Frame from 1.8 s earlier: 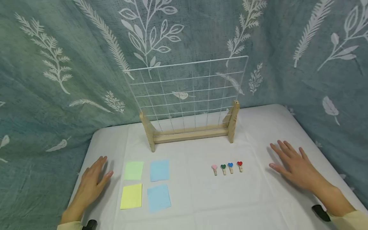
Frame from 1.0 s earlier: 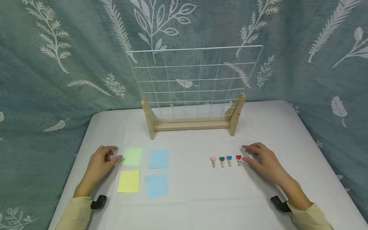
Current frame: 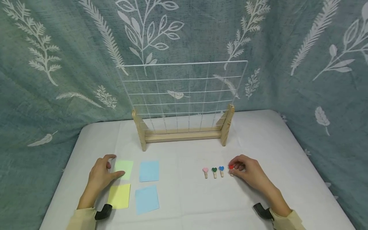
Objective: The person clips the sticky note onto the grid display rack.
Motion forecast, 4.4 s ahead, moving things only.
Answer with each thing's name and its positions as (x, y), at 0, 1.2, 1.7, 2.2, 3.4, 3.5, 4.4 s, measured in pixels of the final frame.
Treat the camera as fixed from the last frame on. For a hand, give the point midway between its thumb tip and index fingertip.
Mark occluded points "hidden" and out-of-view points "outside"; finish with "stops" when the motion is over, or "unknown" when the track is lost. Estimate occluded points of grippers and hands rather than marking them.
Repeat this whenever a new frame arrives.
light green sticky note: (124, 169) (120, 166) (117, 157) (133, 149) (171, 136) (172, 135) (182, 127)
red heart clothespin: (231, 169) (234, 160) (234, 151) (218, 140) (197, 119) (195, 119) (190, 116)
left hand: (126, 162) (122, 163) (120, 157) (135, 151) (172, 137) (174, 137) (183, 130)
right hand: (233, 166) (236, 155) (238, 147) (223, 139) (203, 117) (202, 117) (196, 113)

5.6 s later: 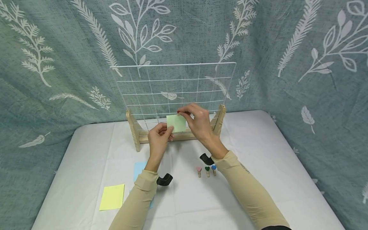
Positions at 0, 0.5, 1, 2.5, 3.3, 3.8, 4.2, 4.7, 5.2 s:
left hand: (177, 126) (178, 126) (177, 125) (176, 125) (172, 128) (172, 131) (169, 136) (162, 144) (156, 148)
right hand: (183, 112) (183, 112) (181, 111) (180, 110) (185, 114) (192, 128) (199, 138) (203, 144) (209, 149)

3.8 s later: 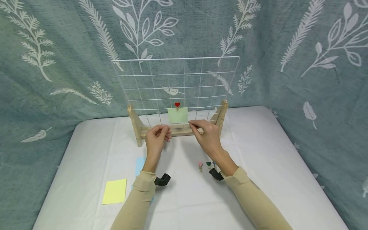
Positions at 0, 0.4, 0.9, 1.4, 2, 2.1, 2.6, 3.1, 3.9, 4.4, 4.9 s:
left hand: (173, 127) (171, 132) (164, 140) (158, 144) (148, 147) (147, 148) (142, 151) (144, 157) stops
right hand: (194, 123) (201, 134) (205, 140) (211, 145) (218, 152) (218, 153) (218, 156) (218, 159) (218, 161) stops

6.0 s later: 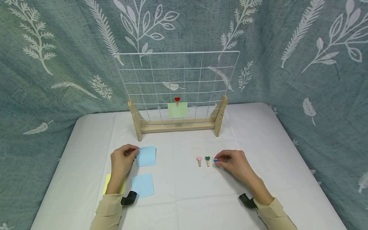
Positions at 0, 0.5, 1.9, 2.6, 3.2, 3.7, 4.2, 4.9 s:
blue sticky note: (147, 157) (145, 153) (149, 133) (153, 121) (152, 117) (153, 114) stops
blue heart clothespin: (216, 161) (215, 154) (195, 142) (186, 133) (184, 131) (183, 127) (180, 123) (177, 116)
left hand: (144, 148) (143, 145) (147, 127) (149, 117) (149, 113) (150, 110) stops
right hand: (218, 159) (217, 151) (199, 141) (191, 131) (189, 130) (188, 125) (185, 122) (182, 115)

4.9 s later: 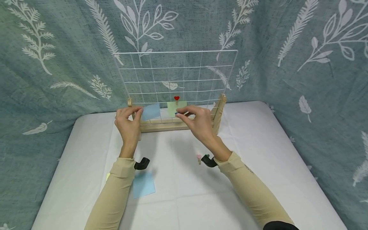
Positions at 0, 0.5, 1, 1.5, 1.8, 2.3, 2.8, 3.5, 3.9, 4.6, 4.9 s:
blue heart clothespin: (177, 115) (167, 110) (161, 105) (157, 104) (154, 103) stops
right hand: (181, 113) (172, 109) (166, 105) (162, 103) (160, 103) (159, 101) (158, 101) (156, 101) (155, 101) (160, 101) (164, 106)

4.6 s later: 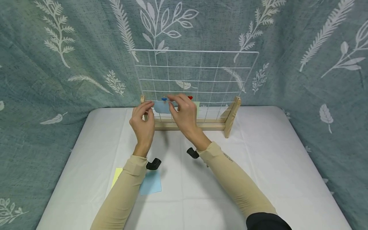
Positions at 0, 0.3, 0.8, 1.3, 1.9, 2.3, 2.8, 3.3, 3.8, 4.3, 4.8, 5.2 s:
blue sticky note: (151, 182) (151, 182) (151, 182) (151, 182) (151, 182) (151, 182) (151, 182) (151, 182) (151, 182) (153, 184) (154, 182) (161, 171)
left hand: (157, 106) (157, 109) (155, 115) (154, 120) (158, 125) (160, 131) (158, 145) (156, 161) (156, 170) (155, 173) (154, 170) (157, 161)
right hand: (174, 100) (177, 105) (188, 117) (198, 125) (212, 136) (218, 143) (221, 153) stops

